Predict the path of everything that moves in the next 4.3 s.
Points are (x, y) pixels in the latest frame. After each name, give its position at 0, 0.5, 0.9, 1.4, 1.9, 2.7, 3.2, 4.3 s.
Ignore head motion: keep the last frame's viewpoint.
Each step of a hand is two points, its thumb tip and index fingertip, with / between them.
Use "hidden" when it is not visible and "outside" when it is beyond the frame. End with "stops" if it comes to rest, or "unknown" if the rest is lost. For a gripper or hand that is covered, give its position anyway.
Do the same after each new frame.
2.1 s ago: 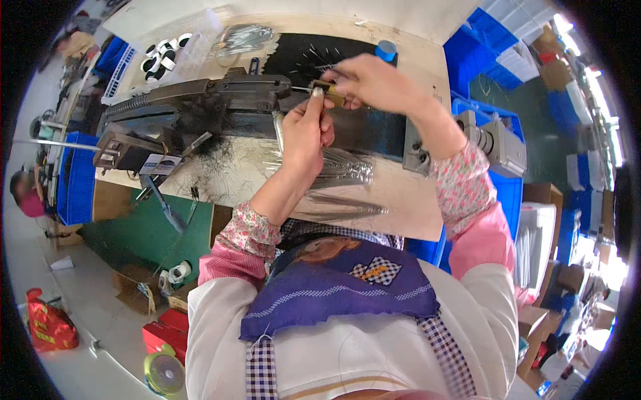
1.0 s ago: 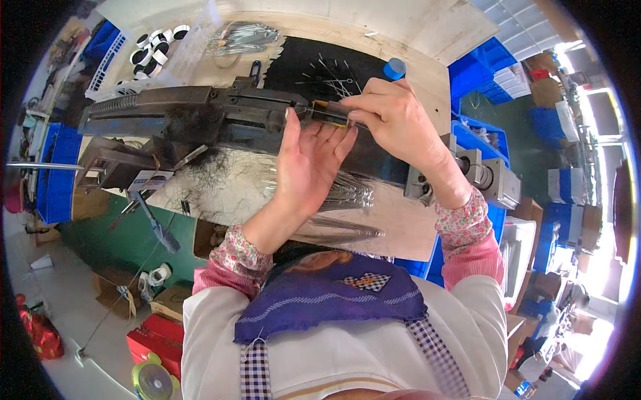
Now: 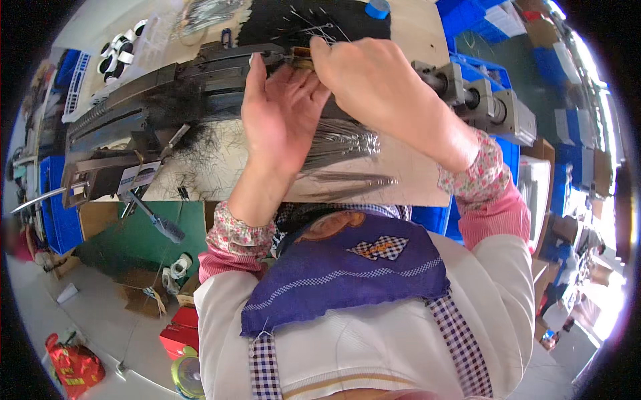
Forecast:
small yellow bristle tray: (301, 58) (339, 90) (343, 89) (343, 89) (343, 89) (343, 89) (343, 89) (391, 134)
small grey metal plate: (339, 84) (361, 116) (374, 136) (459, 120) (361, 78) (329, 62) (307, 54) (400, 120)
silver clamp lever: (292, 120) (292, 120) (292, 120) (292, 120) (297, 107) (207, 119) stops
blue-grey lever handle: (168, 230) (168, 230) (135, 246) (169, 231) stops
looped wire brush stem: hidden hidden hidden (398, 126) (303, 94) (370, 79) (286, 55) (332, 63)
left hand: (256, 56)/(312, 50) (323, 100)/(336, 91) (144, 242)/(115, 247) (346, 195)/(297, 125) (315, 121)/(326, 131) (367, 89)/(359, 96) (261, 112)/(268, 104) (179, 137)/(193, 131)
right hand: (342, 72)/(332, 54) (364, 145)/(360, 139) (367, 144)/(367, 134) (418, 112)/(419, 99) (377, 79)/(361, 66) (367, 19)/(361, 3) (294, 60)/(293, 46) (396, 115)/(400, 110)

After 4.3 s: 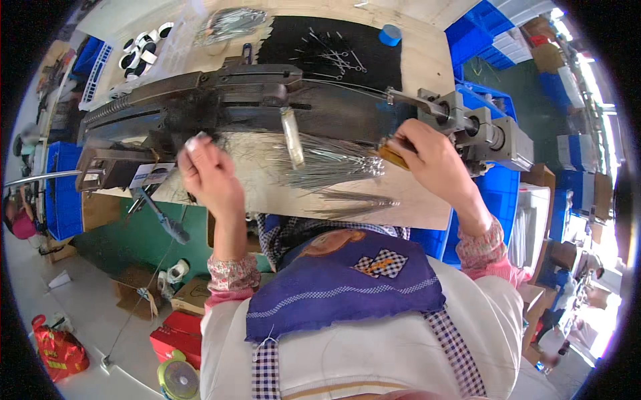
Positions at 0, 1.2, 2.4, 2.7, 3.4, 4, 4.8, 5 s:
small yellow bristle tray: (394, 156) (335, 85) (323, 81) (311, 80) (324, 81) (322, 89) (352, 116) (352, 116)
small grey metal plate: (403, 143) (336, 70) (323, 76) (315, 79) (333, 51) (382, 101) (424, 155) (486, 146)
blue-grey lever handle: (175, 230) (175, 230) (175, 230) (175, 230) (175, 230) (175, 230) (135, 254) (151, 232)
looped wire brush stem: hidden hidden hidden hidden hidden hidden (389, 154) (419, 148)
left hand: (193, 143)/(207, 139) (329, 86)/(340, 98) (271, 83)/(327, 76) (271, 85)/(329, 79) (263, 90)/(322, 86) (285, 75)/(320, 84) (141, 245)/(114, 247) (161, 227)/(130, 237)
right hand: (399, 138)/(403, 134) (341, 81)/(332, 76) (345, 80)/(332, 74) (338, 85)/(327, 78) (353, 59)/(342, 46) (351, 107)/(353, 94) (406, 152)/(405, 141) (466, 133)/(460, 132)

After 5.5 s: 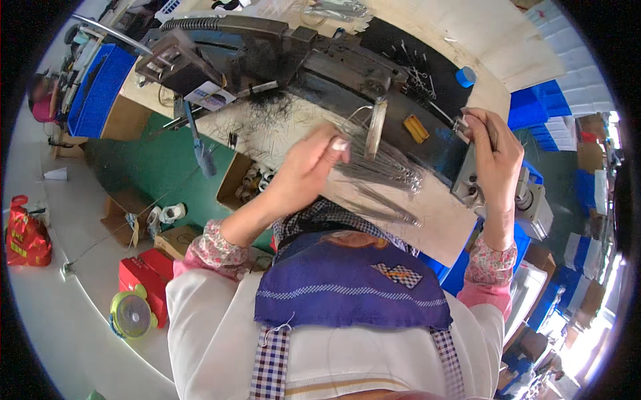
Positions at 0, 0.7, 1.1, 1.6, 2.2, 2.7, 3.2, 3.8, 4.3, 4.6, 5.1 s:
small yellow bristle tray: (416, 129) (416, 129) (416, 129) (416, 129) (412, 123) (429, 193) (448, 87) (411, 93) (406, 94) (405, 92) (396, 81)
small grey metal plate: (492, 135) (427, 86) (444, 112) (401, 81) (426, 140) (440, 184) (440, 136) (433, 75) (414, 86) (414, 83) (410, 136)
looped wire brush stem: (437, 108) (423, 73) hidden hidden hidden hidden hidden hidden hidden hidden hidden
looped wire brush stem: (361, 116) (350, 156) (426, 113) (381, 73) (422, 102) stops
left hand: (348, 143)/(349, 147) (342, 143)/(348, 150) (415, 115)/(412, 111) (321, 88)/(340, 96) (265, 103)/(280, 118) (347, 101)/(356, 119) (405, 90)/(410, 106) (400, 74)/(434, 96) (368, 72)/(414, 91) (371, 68)/(416, 89) (372, 63)/(393, 94)
right hand: (470, 118)/(467, 113) (438, 100)/(439, 87) (445, 123)/(446, 110) (395, 84)/(398, 78) (415, 147)/(410, 130) (432, 185)/(442, 185) (470, 97)/(461, 76) (427, 80)/(422, 72) (429, 94)/(426, 85) (429, 92)/(427, 85) (420, 107)/(429, 103)

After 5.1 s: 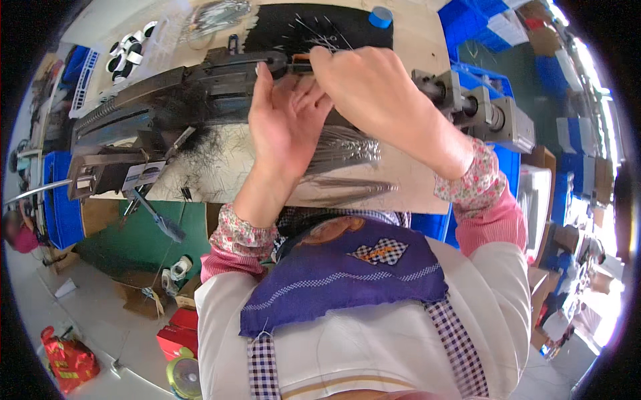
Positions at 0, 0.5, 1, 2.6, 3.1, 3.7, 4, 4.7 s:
small yellow bristle tray: (302, 64) (333, 90) (337, 95) (337, 95) (337, 95) (337, 95) (344, 85) (382, 54)
small grey metal plate: (341, 112) (358, 153) (375, 153) hidden (304, 59) (301, 84) (328, 71) (398, 45)
blue-grey lever handle: (170, 229) (170, 229) (138, 249) (170, 229) stops
looped wire brush stem: hidden hidden (345, 156) (365, 83) (287, 61) (322, 64) (336, 66) (336, 66)
left hand: (262, 65)/(297, 86) (328, 91)/(331, 87) (144, 244)/(118, 248) (366, 93)/(361, 101) (263, 123)/(290, 126) (289, 134)/(282, 137) (180, 137)/(197, 138) (319, 72)/(332, 87)
right hand: (332, 83)/(339, 73) (367, 153)/(365, 144) (372, 159)/(369, 147) (359, 40)/(359, 33) (296, 69)/(294, 55) (320, 79)/(304, 63) (355, 75)/(350, 69) (399, 51)/(392, 36)

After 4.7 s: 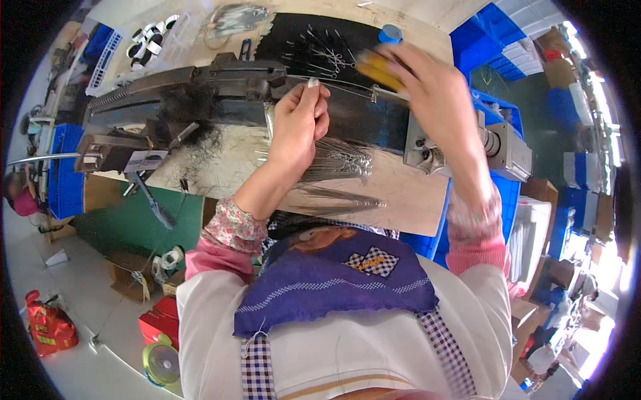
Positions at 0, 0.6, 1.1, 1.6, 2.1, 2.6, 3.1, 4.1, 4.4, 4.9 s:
small yellow bristle tray: (380, 70) (331, 80) (317, 81) (315, 76) (309, 76) (312, 87) (328, 119) stops
small grey metal plate: (395, 62) (338, 53) (326, 66) (316, 70) (320, 72) (354, 121) (379, 163) (360, 111) (353, 95) (345, 82)
silver clamp lever: (269, 122) (269, 122) (269, 122) (269, 122) (269, 122) (269, 122) (269, 122) (269, 122) (270, 95) (272, 130)
looped wire brush stem: hidden hidden hidden hidden hidden hidden hidden hidden (210, 65) (355, 102)
left hand: (318, 83)/(329, 99) (306, 70)/(351, 75) (264, 80)/(321, 74) (265, 73)/(322, 71) (258, 80)/(311, 76) (289, 84)/(316, 83) (228, 176)/(179, 155) (288, 156)/(295, 156) (272, 108)/(290, 116) (350, 113)/(349, 117)
right hand: (394, 68)/(389, 53) (330, 69)/(322, 68) (342, 66)/(335, 57) (331, 73)/(324, 67) (339, 84)/(330, 62) (347, 116)/(343, 98) (381, 168)/(375, 156) (382, 91)/(378, 79) (369, 95)/(357, 84) (344, 49)/(350, 42)

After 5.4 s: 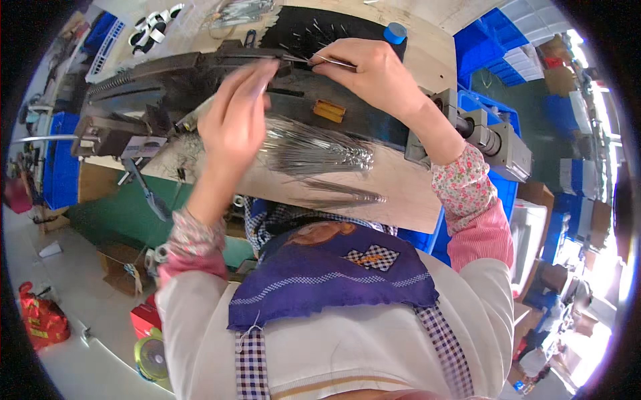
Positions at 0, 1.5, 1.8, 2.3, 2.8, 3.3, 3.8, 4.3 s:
small yellow bristle tray: (330, 111) (385, 144) (433, 123) (361, 43) (320, 74) stops
small grey metal plate: (339, 63) hidden (463, 117) (397, 81) (339, 61) (332, 64) (324, 68) (321, 65)
looped wire brush stem: (298, 60) (316, 74) (316, 74) (316, 74) (316, 74) (316, 74) hidden hidden
left hand: (260, 87)/(272, 72) (211, 123)/(227, 124) (354, 84)/(360, 103) (367, 80)/(370, 96) (320, 76)/(333, 89) (279, 59)/(339, 65) (267, 78)/(322, 71) (267, 68)/(327, 69)
right hand: (324, 67)/(320, 57) (395, 135)/(395, 127) (441, 108)/(443, 97) (379, 39)/(368, 24) (335, 73)/(326, 64) (342, 54)/(329, 39) (347, 70)/(335, 60) (346, 67)/(334, 61)

